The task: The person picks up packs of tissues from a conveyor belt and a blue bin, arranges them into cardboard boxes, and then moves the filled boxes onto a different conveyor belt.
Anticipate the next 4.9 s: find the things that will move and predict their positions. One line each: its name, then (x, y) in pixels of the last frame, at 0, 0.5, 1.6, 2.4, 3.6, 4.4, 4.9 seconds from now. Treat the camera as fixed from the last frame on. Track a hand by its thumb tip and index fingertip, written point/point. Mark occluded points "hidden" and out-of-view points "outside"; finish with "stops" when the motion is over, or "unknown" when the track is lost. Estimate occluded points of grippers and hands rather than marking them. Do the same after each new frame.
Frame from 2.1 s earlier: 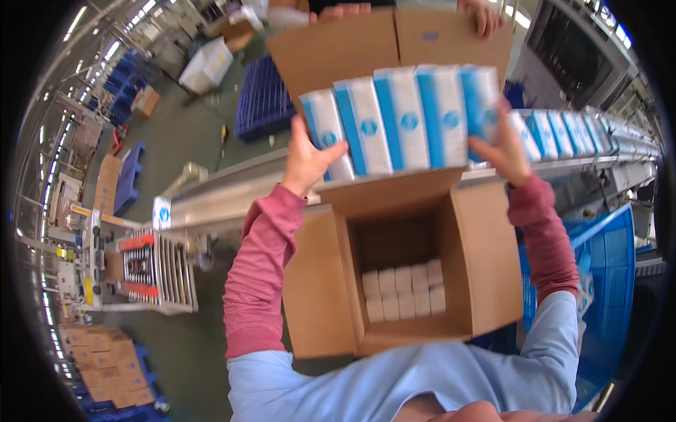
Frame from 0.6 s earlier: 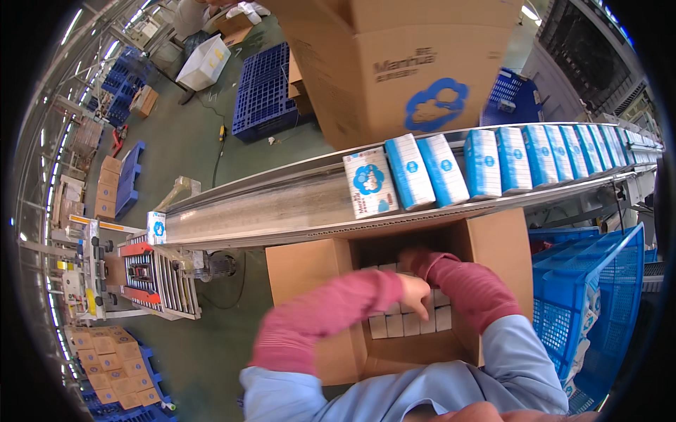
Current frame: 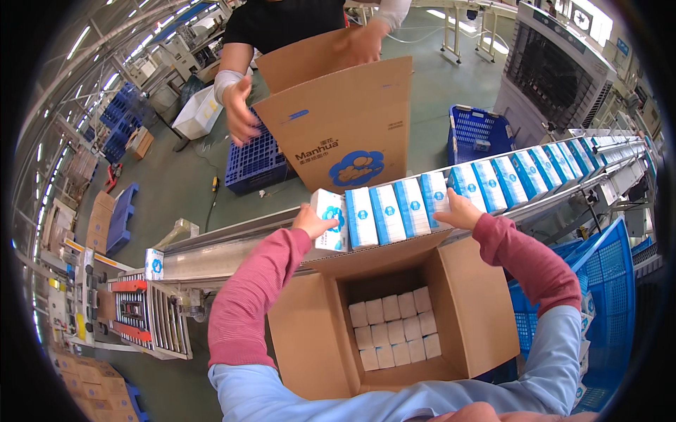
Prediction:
row of blue and white tissue packs: (384, 213) (358, 219) (389, 293) (408, 282) (452, 268) stops
row of blue and white tissue packs: (505, 179) (505, 179) (505, 179) (505, 179) (422, 187) (453, 187) (410, 194)
left hand: (335, 224)/(315, 209) (324, 235)/(299, 211) (377, 297)/(360, 280) (409, 293)/(393, 292) (365, 208)/(357, 200) (389, 212)/(380, 202) (342, 218)/(337, 206)
right hand: (435, 216)/(448, 194) (400, 223)/(412, 198) (413, 295)/(421, 269) (416, 297)/(424, 281) (548, 235)/(534, 241) (475, 198)/(480, 190) (435, 210)/(435, 184)

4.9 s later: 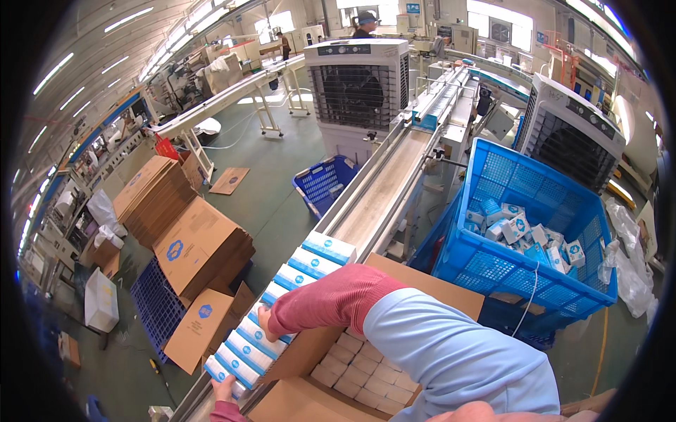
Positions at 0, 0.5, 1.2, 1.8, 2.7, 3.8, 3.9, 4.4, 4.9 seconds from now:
row of blue and white tissue packs: (249, 343) (280, 399) (419, 384) (410, 388) stops
row of blue and white tissue packs: (308, 266) (308, 266) (308, 266) (245, 347) (256, 347) (279, 382) (354, 385) (393, 376) (387, 373)
blue and white tissue pack: hidden hidden hidden (498, 216) (395, 209) (329, 294) (397, 316) (408, 343) (403, 341)
left hand: (231, 375)/(224, 368) outside (391, 400)/(388, 403) (226, 372)/(221, 368) (244, 368)/(229, 365) outside outside (372, 377)/(355, 388) (362, 378)/(368, 366)
right hand: (281, 335)/(271, 313) (362, 337)/(318, 296) (439, 366)/(429, 362) (498, 226)/(502, 221) (413, 203)/(396, 197) (350, 325)/(319, 290) (409, 333)/(383, 319) (379, 353)/(383, 340) (381, 361)/(364, 358)

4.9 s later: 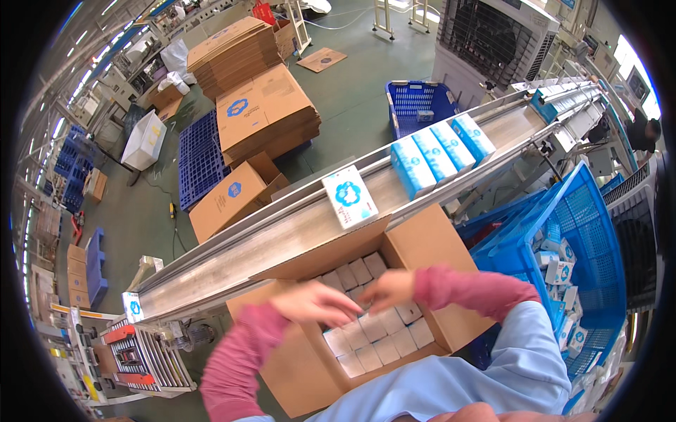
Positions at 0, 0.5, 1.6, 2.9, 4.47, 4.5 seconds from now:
row of blue and white tissue packs: (420, 164) (374, 180) (318, 198) (358, 302) stops
white tissue pack with blue logo: hidden hidden hidden hidden (388, 207) (375, 196)
left hand: (348, 328)/(360, 315) (326, 214)/(321, 214) (261, 223)/(215, 182) (325, 309)/(323, 291) (380, 206)/(355, 174) (368, 195)/(343, 167)
right hand: (375, 316)/(362, 301) (419, 174)/(425, 154) (400, 196)/(418, 149) (513, 224)/(505, 216) (563, 259)/(559, 258) (567, 256)/(562, 254)

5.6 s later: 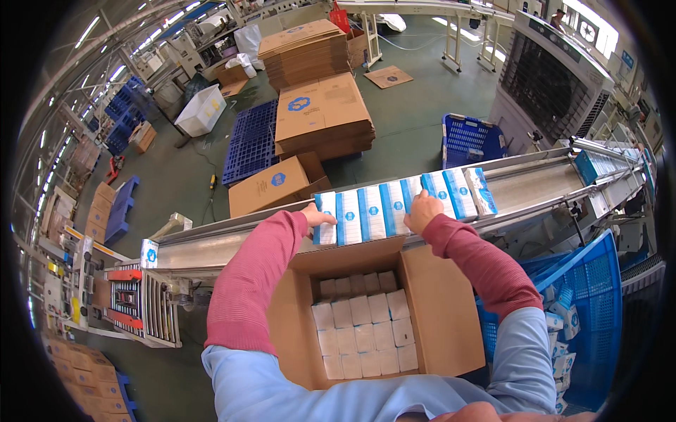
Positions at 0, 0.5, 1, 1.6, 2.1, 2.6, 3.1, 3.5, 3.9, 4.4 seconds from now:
white tissue pack with blue logo: (325, 218) (287, 212) (317, 312) hidden hidden (318, 286) hidden hidden hidden hidden
blue and white tissue pack: (481, 192) (481, 192) (481, 192) (481, 192) (481, 192) (481, 192) (481, 192) (481, 192) (481, 192) (335, 186)
row of blue and white tissue packs: (372, 212) (330, 205) (352, 305) (359, 296) (356, 283) stops
row of blue and white tissue packs: (456, 194) (456, 194) (456, 194) (456, 194) (456, 194) (456, 194) (321, 218) (364, 210) (353, 214) (334, 184)
pair of blue and white tissue packs: hidden hidden hidden hidden hidden hidden (556, 185) (533, 178) (425, 199) (381, 173)
left hand: (336, 223)/(320, 208) (298, 218)/(287, 196) (335, 319)/(310, 299) (351, 272)/(353, 258) (348, 291)/(338, 269) (266, 223)/(263, 215) (304, 221)/(302, 212) (342, 216)/(338, 206) (335, 219)/(332, 213) (288, 196)/(270, 170)
right hand: (407, 214)/(417, 205) (379, 207)/(392, 169) (398, 305)/(401, 277) (348, 278)/(350, 256) (353, 292)/(356, 265) (396, 310)/(390, 296) (561, 291)/(559, 285) (543, 177)/(559, 173) (439, 214)/(444, 193) (392, 196)/(411, 165)

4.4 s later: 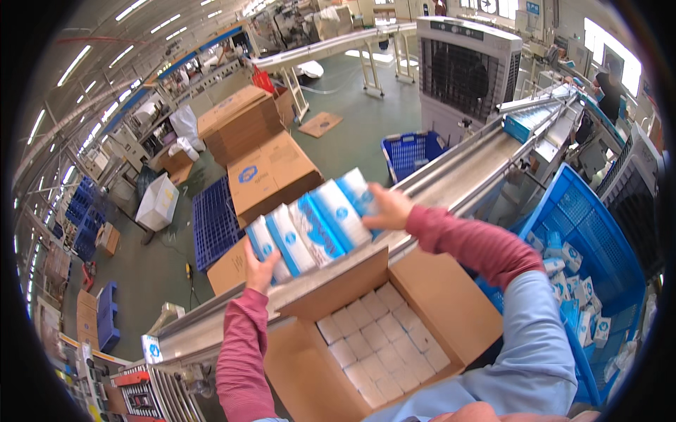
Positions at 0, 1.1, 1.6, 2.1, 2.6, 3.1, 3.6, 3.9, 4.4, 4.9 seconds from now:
row of blue and white tissue packs: (313, 228) (425, 384) hidden hidden hidden (409, 383) stops
pair of blue and white tissue packs: hidden (558, 294) (555, 293) (541, 290) (549, 279) (440, 289) (367, 353) (353, 357) (355, 365) (366, 372)
pair of blue and white tissue packs: hidden (583, 323) (559, 328) (563, 320) (549, 321) (533, 271) (422, 333) (400, 349) stops
white tissue pack with blue logo: hidden (377, 204) (377, 204) (377, 204) (377, 204) (377, 204) (377, 204) (377, 204) (377, 204) (321, 262)
left hand: (276, 252)/(252, 234) (373, 390)/(379, 365) (545, 299)/(559, 284) (538, 294)/(535, 286) (545, 291)/(544, 277) (447, 326)/(422, 285) (378, 329)/(369, 336) (361, 338)/(345, 313) (366, 353)/(364, 345) (386, 374)/(362, 352)
right hand: (365, 221)/(372, 190) (419, 373)/(418, 353) (559, 344)/(581, 324) (568, 328)/(566, 324) (552, 326)/(552, 324) (546, 282)/(532, 251) (391, 337)/(404, 315) (390, 341)/(402, 323) (342, 263)/(352, 267) (335, 278)/(311, 254)

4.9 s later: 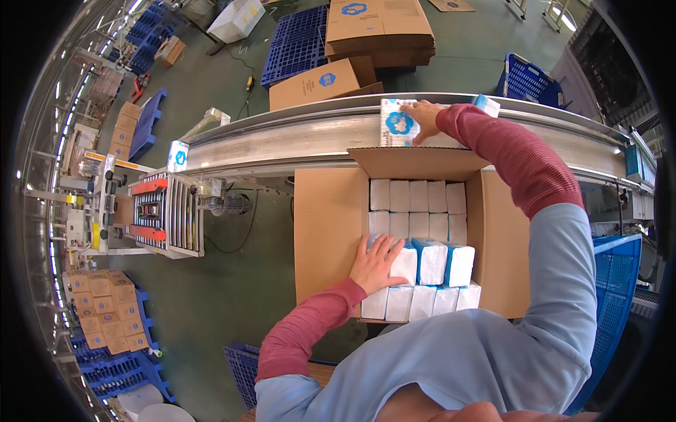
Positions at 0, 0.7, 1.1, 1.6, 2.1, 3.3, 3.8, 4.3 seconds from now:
white tissue pack with blue logo: (399, 122) (375, 122) (440, 118) (473, 244) (458, 268) hidden (472, 267) (472, 267)
row of blue and white tissue packs: hidden hidden hidden (633, 174) (633, 174) (575, 143) (539, 133) (533, 176)
left hand: (407, 278)/(400, 241) (377, 128)/(375, 129) (423, 204)/(425, 182) (440, 268)/(443, 245) (372, 169)/(370, 150) (534, 142)/(509, 119) (491, 134)/(480, 127) (443, 183)/(419, 106)
right hand: (416, 146)/(402, 108) (389, 147)/(392, 127) (497, 148)/(498, 98) (487, 263)/(492, 240) (456, 284)/(454, 251) (595, 154)/(607, 152) (547, 152)/(557, 138) (557, 211)/(577, 175)

